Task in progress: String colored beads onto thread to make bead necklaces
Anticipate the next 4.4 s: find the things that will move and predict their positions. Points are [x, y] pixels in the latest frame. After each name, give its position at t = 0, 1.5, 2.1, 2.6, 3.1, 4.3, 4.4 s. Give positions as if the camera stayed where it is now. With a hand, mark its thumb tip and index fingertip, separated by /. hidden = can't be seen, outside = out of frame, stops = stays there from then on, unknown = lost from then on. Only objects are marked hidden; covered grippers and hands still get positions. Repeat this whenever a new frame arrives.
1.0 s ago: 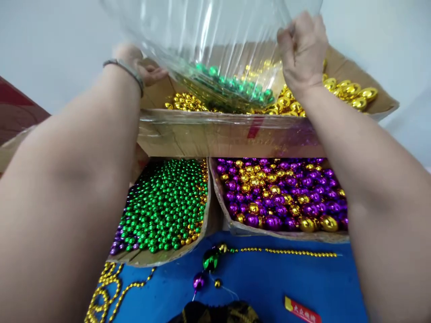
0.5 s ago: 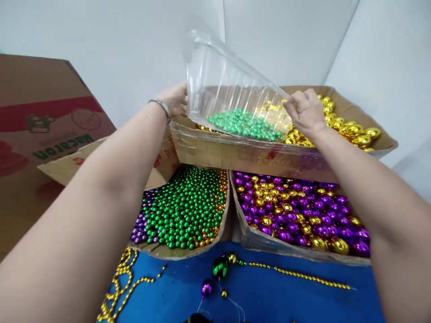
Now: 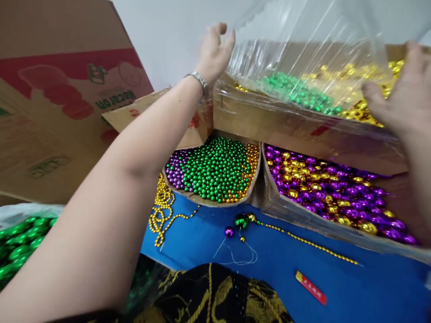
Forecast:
left hand: [235, 33]/[229, 32] [209, 144]/[215, 142] [206, 181]/[206, 164] [208, 181]/[209, 166] [209, 183]/[208, 166] [218, 155]/[215, 145] [218, 156]/[215, 145]
right hand: [366, 86]/[408, 36] [217, 144]/[222, 141] [233, 171]/[242, 166] [219, 158]/[228, 153] [211, 157]/[218, 150] [222, 148]/[229, 140] [226, 148]/[233, 140]

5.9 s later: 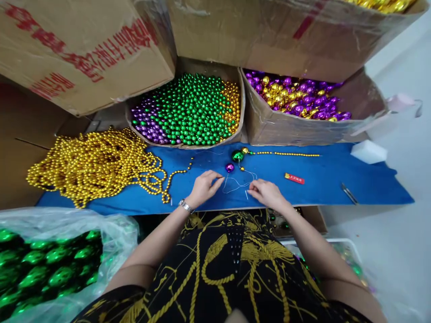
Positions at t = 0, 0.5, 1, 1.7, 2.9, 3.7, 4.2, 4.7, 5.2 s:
large purple bead: [230, 168] [231, 168] [231, 172] [229, 176] [304, 148] [278, 147] [266, 160] [250, 163] [250, 160]
long needle with white thread: [226, 180] [225, 171] [224, 161] [216, 165] [326, 117] [279, 125] [262, 138] [243, 147] [243, 144]
left hand: [223, 178]/[223, 179] [229, 164]/[231, 162] [233, 172]/[228, 167] [223, 169]/[228, 169] [225, 162]/[236, 155] [221, 165]/[232, 154] [226, 156]/[233, 147] [162, 136]/[161, 135] [161, 135]/[160, 135]
right hand: [249, 190]/[250, 190] [224, 182]/[230, 176] [236, 182]/[234, 179] [237, 182]/[234, 183] [289, 160]/[293, 161] [277, 157]/[288, 138] [266, 168]/[268, 153] [252, 171]/[252, 156] [254, 168]/[254, 153]

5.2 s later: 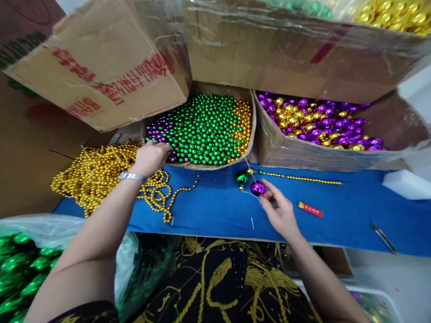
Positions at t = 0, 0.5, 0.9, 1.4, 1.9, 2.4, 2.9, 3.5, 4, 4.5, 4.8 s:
large purple bead: [258, 188] [258, 189] [260, 188] [260, 188] [249, 189] [248, 191] [249, 195] [245, 197] [255, 188] [250, 191] [250, 191]
long needle with white thread: [251, 170] [250, 172] [254, 170] [253, 170] [239, 170] [235, 176] [237, 178] [243, 189] [280, 169] [316, 164] [302, 171]
small green bead: hidden hidden hidden hidden [224, 153] [225, 162] [225, 165] [241, 189] [249, 191] [257, 194] [257, 194]
left hand: [170, 153]/[170, 153] [218, 148]/[222, 145] [240, 141]/[243, 142] [221, 142]/[224, 142] [221, 149]/[223, 147] [227, 163]/[227, 156] [223, 160]/[227, 159] [240, 184]/[240, 185] [290, 127]/[293, 139] [283, 128]/[287, 127] [281, 132]/[289, 132]
right hand: [262, 199]/[262, 182] [260, 198]/[261, 182] [264, 197]/[264, 180] [264, 197]/[264, 181] [255, 196]/[253, 180] [253, 198]/[249, 182] [256, 203]/[252, 186] [251, 199]/[249, 185] [273, 187]/[261, 185] [299, 183]/[290, 182] [291, 185]/[281, 185]

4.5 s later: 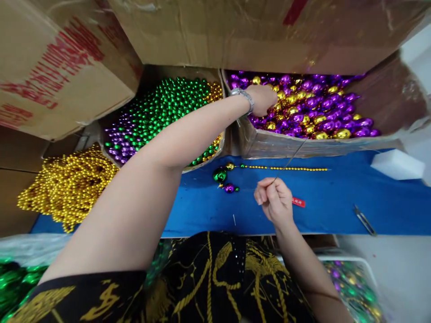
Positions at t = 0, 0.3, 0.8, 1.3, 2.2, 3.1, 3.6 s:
long needle with white thread: [288, 162] [276, 170] [251, 159] [229, 172] [223, 183] [217, 169] [216, 166]
large gold bead: hidden hidden [243, 120] [209, 146] [197, 171] [228, 181] [228, 180]
left hand: [262, 115]/[266, 113] [260, 120]/[269, 118] [241, 112]/[237, 107] [211, 146]/[208, 137] [204, 178]/[193, 159] [181, 162]/[182, 151] [128, 141]/[133, 139]
right hand: [270, 186]/[261, 185] [264, 187]/[253, 187] [256, 188]/[249, 179] [239, 193]/[232, 187] [231, 196]/[224, 191] [233, 193]/[228, 189] [232, 193]/[231, 188]

